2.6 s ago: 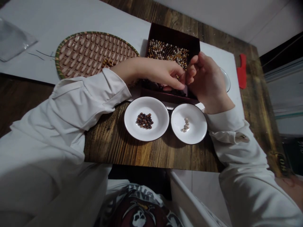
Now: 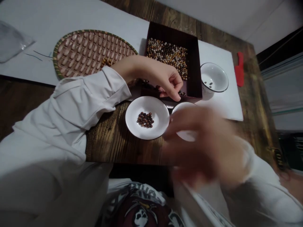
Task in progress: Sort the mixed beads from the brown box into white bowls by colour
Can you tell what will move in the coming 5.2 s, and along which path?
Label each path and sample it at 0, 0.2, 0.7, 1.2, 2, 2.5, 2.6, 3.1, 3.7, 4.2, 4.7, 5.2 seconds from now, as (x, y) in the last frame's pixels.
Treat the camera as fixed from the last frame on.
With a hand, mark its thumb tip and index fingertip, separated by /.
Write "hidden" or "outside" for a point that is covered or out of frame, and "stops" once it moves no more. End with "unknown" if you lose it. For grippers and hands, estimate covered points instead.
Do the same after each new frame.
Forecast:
left hand: (177, 103)/(168, 97) (177, 104)/(168, 97) (180, 102)/(168, 95) (181, 102)/(169, 95) (183, 101)/(169, 96) (182, 101)/(169, 95) (182, 101)/(169, 95) (182, 101)/(169, 94) stops
right hand: (169, 127)/(155, 114) (132, 172)/(118, 152) (127, 174)/(114, 158) (133, 157)/(120, 152) (133, 154)/(132, 153) (137, 145)/(136, 147) (137, 146)/(136, 148) (134, 184)/(127, 176) (142, 143)/(143, 143) (142, 136)/(140, 137) (141, 139)/(138, 137) (140, 140)/(137, 138)

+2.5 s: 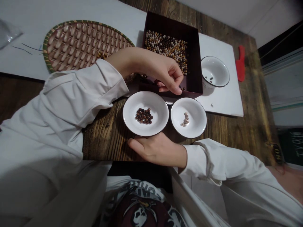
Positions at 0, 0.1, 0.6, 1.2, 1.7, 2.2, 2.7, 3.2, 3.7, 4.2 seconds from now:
left hand: (182, 95)/(168, 90) (182, 96)/(168, 90) (181, 96)/(168, 90) (182, 96)/(167, 89) (179, 95)/(167, 89) (179, 95)/(167, 89) (180, 95)/(167, 90) (180, 95)/(167, 89) (181, 94)/(167, 90) (184, 89)/(171, 98)
right hand: (136, 143)/(134, 144) (136, 144)/(135, 146) (132, 182)/(125, 174) (140, 140)/(141, 140) (141, 133)/(138, 134) (140, 137)/(136, 135) (139, 138)/(135, 135) (140, 137)/(129, 133) (139, 141)/(130, 136) (139, 142)/(131, 137)

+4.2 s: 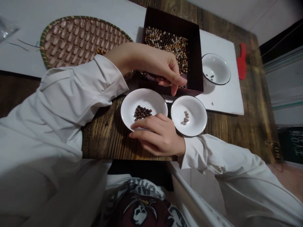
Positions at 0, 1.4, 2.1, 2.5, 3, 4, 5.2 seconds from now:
left hand: (185, 86)/(171, 96) (185, 87)/(173, 95) (186, 81)/(180, 99) (189, 82)/(183, 99) (191, 80)/(184, 98) (192, 78)/(186, 98) (192, 71)/(191, 86)

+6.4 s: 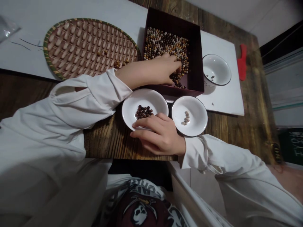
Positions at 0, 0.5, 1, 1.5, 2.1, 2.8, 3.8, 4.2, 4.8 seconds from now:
small bunch of dark brown beads: hidden hidden hidden hidden hidden hidden hidden (184, 86) (178, 92)
left hand: (172, 83)/(177, 73) (171, 84)/(175, 82) (172, 85)/(174, 85) (172, 84)/(174, 85) (174, 88)/(178, 88) (181, 89)/(184, 91) (187, 86)/(188, 87) (187, 87)/(193, 88) (184, 94)/(185, 93)

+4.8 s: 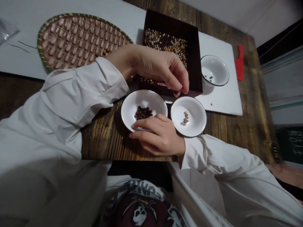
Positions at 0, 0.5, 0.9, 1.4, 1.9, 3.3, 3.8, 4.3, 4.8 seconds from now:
small bunch of dark brown beads: (177, 92) (172, 97) (171, 98) (171, 98) (170, 97) hidden hidden hidden hidden
left hand: (182, 94)/(183, 94) (175, 98)/(180, 99) (174, 99)/(178, 100) (175, 99)/(176, 101) (174, 98)/(174, 100) (185, 92)/(180, 98) (185, 93)/(180, 97) (185, 93)/(179, 97) (190, 88)/(178, 97)
right hand: (139, 140)/(131, 135) (139, 141)/(131, 135) (139, 140)/(131, 135) (139, 141)/(131, 135) (139, 141)/(131, 135) (139, 141)/(131, 135) (139, 140)/(131, 135) (138, 140)/(131, 135) (143, 166)/(130, 162)

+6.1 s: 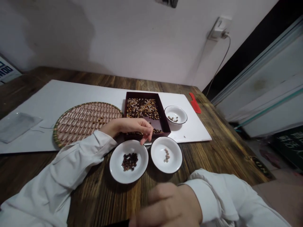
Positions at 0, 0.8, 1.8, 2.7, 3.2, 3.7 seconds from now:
left hand: (154, 132)/(148, 141) (155, 114)/(153, 124) (141, 115)/(142, 106) (141, 119)/(140, 113) stops
right hand: outside (150, 117)/(153, 120) (166, 108)/(165, 110) (167, 110)/(164, 112) stops

